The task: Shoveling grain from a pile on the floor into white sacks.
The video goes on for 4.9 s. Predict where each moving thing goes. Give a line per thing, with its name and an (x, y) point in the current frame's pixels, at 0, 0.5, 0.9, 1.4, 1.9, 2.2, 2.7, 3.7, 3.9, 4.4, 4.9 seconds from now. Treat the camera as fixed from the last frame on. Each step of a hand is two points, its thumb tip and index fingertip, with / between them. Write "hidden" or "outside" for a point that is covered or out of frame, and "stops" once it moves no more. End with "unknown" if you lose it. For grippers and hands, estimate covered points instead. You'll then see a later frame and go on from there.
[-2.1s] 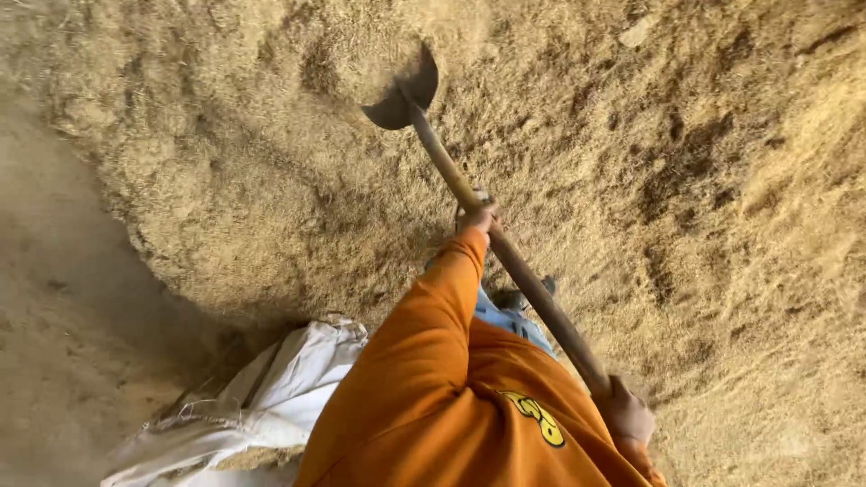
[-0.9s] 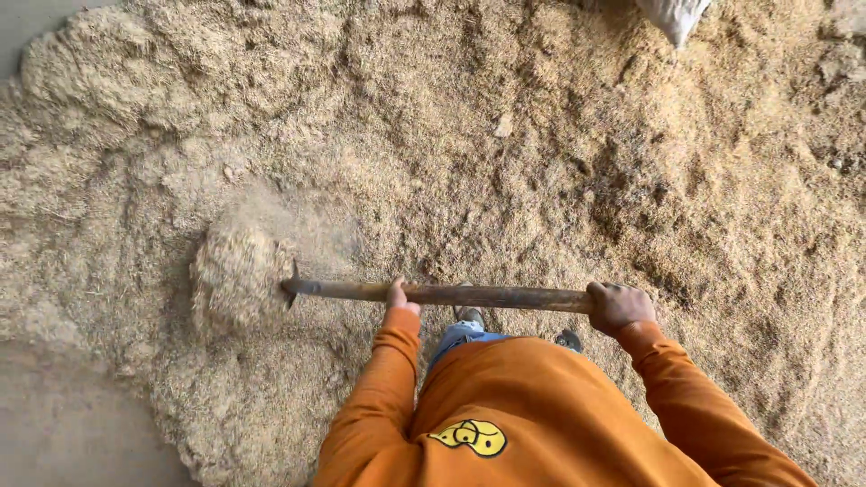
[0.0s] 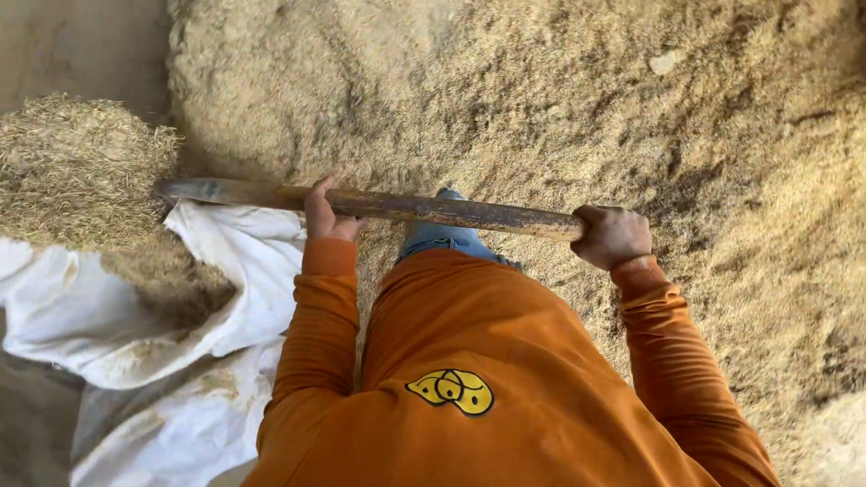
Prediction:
wooden-handled metal shovel: (318, 200) (322, 260) (323, 300) (323, 294) (314, 300) (284, 281) (385, 150) (529, 81) outside outside outside
left hand: (328, 177)/(336, 171) (333, 236)/(345, 234) (330, 272)/(342, 274) (315, 276)/(329, 276) (298, 283)/(315, 285) (274, 258)/(296, 265) (397, 132)/(401, 143) (553, 105)/(544, 112) outside outside outside
right hand: (581, 227)/(577, 220) (586, 189)/(590, 196) (556, 240)/(576, 242) (589, 277)/(586, 264) (581, 202)/(601, 209) (573, 239)/(575, 234) (602, 326)/(611, 311) (547, 301)/(558, 304) (541, 152)/(563, 155) (519, 176)/(539, 170) (538, 143)/(552, 139)

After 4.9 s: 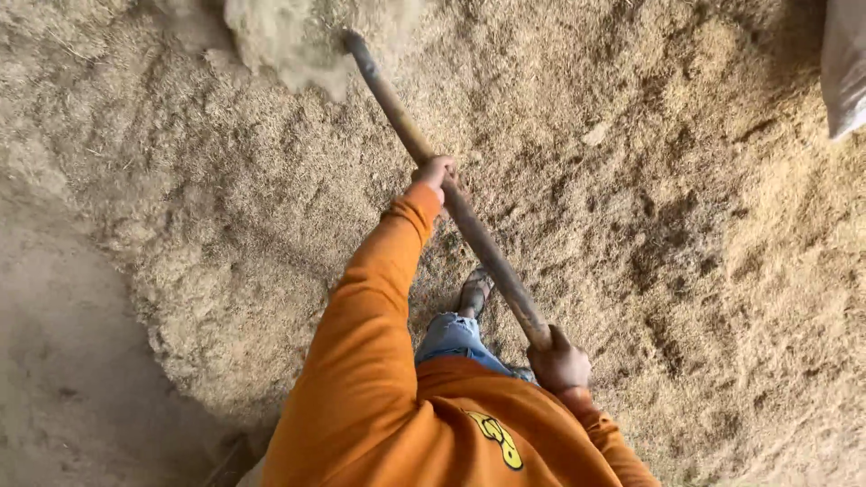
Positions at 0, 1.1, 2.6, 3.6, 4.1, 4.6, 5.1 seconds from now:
wooden-handled metal shovel: (430, 165) (448, 262) outside outside (228, 484) (217, 441) (365, 314)
left hand: (460, 166)/(455, 171) (476, 257)/(472, 263) (274, 484)/(279, 482) (289, 462)/(279, 449) (237, 451)/(255, 441) (228, 416)/(248, 406) (373, 304)/(387, 309)
right hand: (540, 344)/(552, 330) (579, 431)/(588, 413) (414, 376)/(418, 371) (437, 397)/(434, 386) (430, 374)/(423, 362) (446, 371)/(445, 351) (518, 444)/(522, 432)

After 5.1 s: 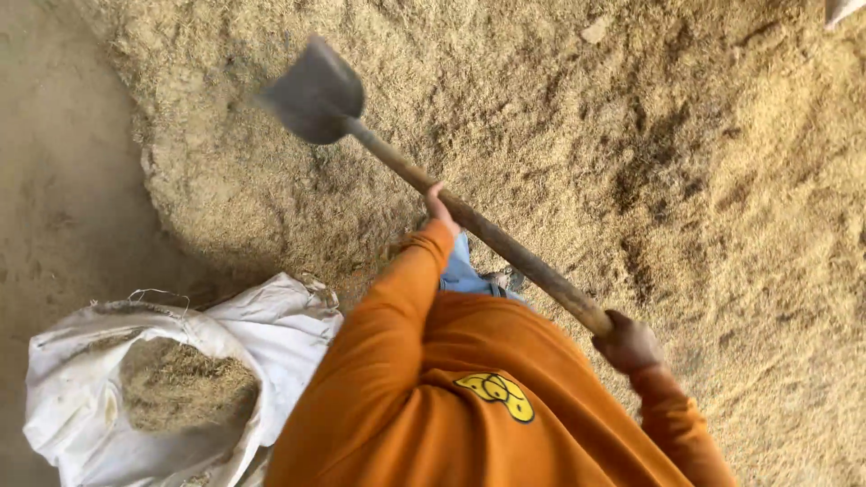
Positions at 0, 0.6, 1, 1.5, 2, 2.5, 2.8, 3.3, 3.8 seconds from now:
wooden-handled metal shovel: (433, 191) (505, 190) (502, 190) (458, 141) (414, 65) (427, 67) (470, 125) (464, 128) (456, 123)
left hand: (438, 183)/(450, 192) (530, 189)/(526, 198) (528, 182)/(525, 187) (498, 151)/(491, 161) (440, 67)/(434, 81) (452, 69)/(452, 76) (497, 130)/(493, 136) (486, 135)/(484, 138) (466, 114)/(464, 122)
right hand: (598, 331)/(600, 322) (609, 332)/(614, 331) (603, 332)/(615, 321) (568, 275)/(573, 273) (534, 221)/(544, 213) (546, 217)/(558, 225) (573, 272)/(595, 282) (577, 249)/(588, 256) (583, 240)/(594, 252)

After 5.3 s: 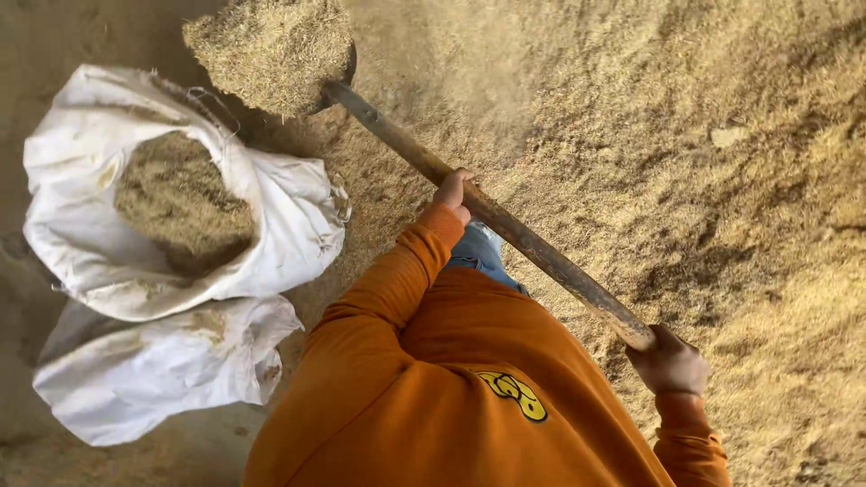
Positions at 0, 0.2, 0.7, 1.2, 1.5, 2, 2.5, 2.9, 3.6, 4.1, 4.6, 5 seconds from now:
wooden-handled metal shovel: (440, 173) (421, 198) (349, 243) (320, 272) (305, 264) (348, 281) (366, 271) (339, 273) (422, 257) (552, 228) (547, 227) (539, 181)
left hand: (469, 172)/(470, 177) (447, 187)/(450, 191) (383, 232)/(387, 237) (286, 253)/(295, 253) (279, 240)/(282, 245) (333, 255)/(340, 260) (342, 250)/(349, 258) (311, 239)/(319, 246) (431, 225)/(426, 228) (578, 240)/(568, 242) (558, 247)/(544, 247) (558, 193)/(544, 196)
right hand: (630, 340)/(649, 327) (644, 325)/(661, 308) (615, 313)/(624, 291) (587, 356)/(593, 335) (571, 355)/(578, 342) (601, 337)/(621, 322) (701, 333)/(706, 315) (599, 376)/(598, 378) (581, 480)/(598, 460) outside (532, 410)/(541, 418) (553, 358)/(557, 362)

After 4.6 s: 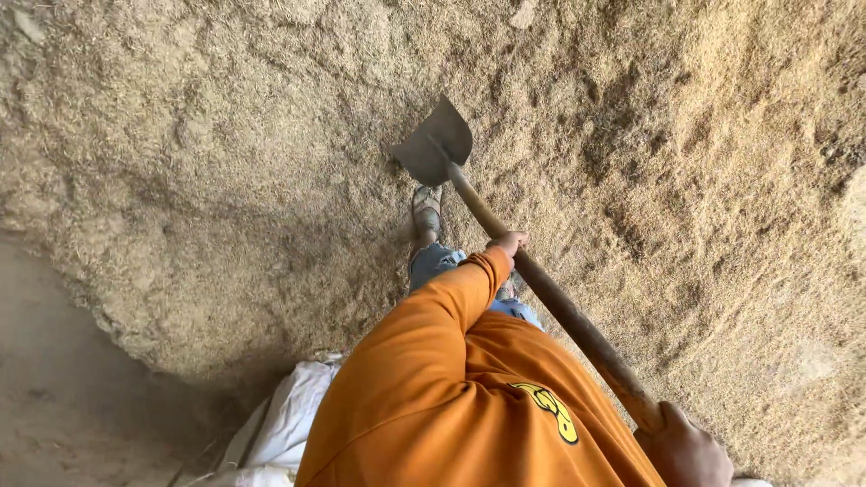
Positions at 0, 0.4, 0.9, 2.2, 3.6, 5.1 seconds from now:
wooden-handled metal shovel: (499, 235) (455, 206) (417, 162) (360, 214) (395, 375) (416, 379)
left hand: (527, 230)/(517, 239) (481, 191)/(475, 200) (450, 165)/(443, 174) (354, 191)/(354, 198) (387, 346)/(391, 346) (358, 409)/(378, 392)
right hand: (641, 421)/(657, 419) (615, 347)/(622, 343) (562, 309)/(570, 295) (586, 239)/(592, 242) (567, 184)/(590, 184) (593, 201)/(600, 204)

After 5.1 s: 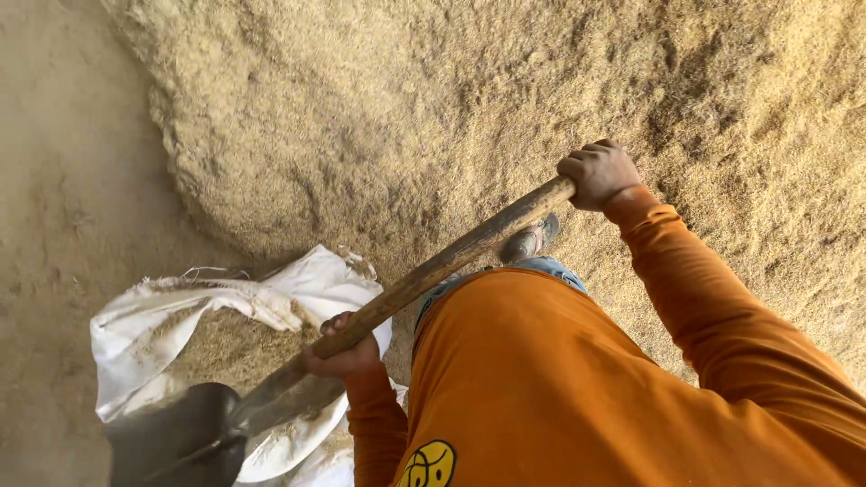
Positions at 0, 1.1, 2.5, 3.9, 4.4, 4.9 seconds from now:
wooden-handled metal shovel: (359, 323) (509, 131) (487, 149) (389, 263) (378, 325) (326, 378)
left hand: (302, 345)/(325, 334) (522, 122)/(522, 128) (496, 132)/(498, 144) (396, 239)/(401, 236) (381, 294)/(388, 294) (304, 366)/(312, 364)
right hand: (567, 178)/(574, 183) (770, 249)/(784, 251) (665, 250)/(672, 251) (632, 167)/(630, 157) (556, 178)/(570, 174) (497, 265)/(492, 250)

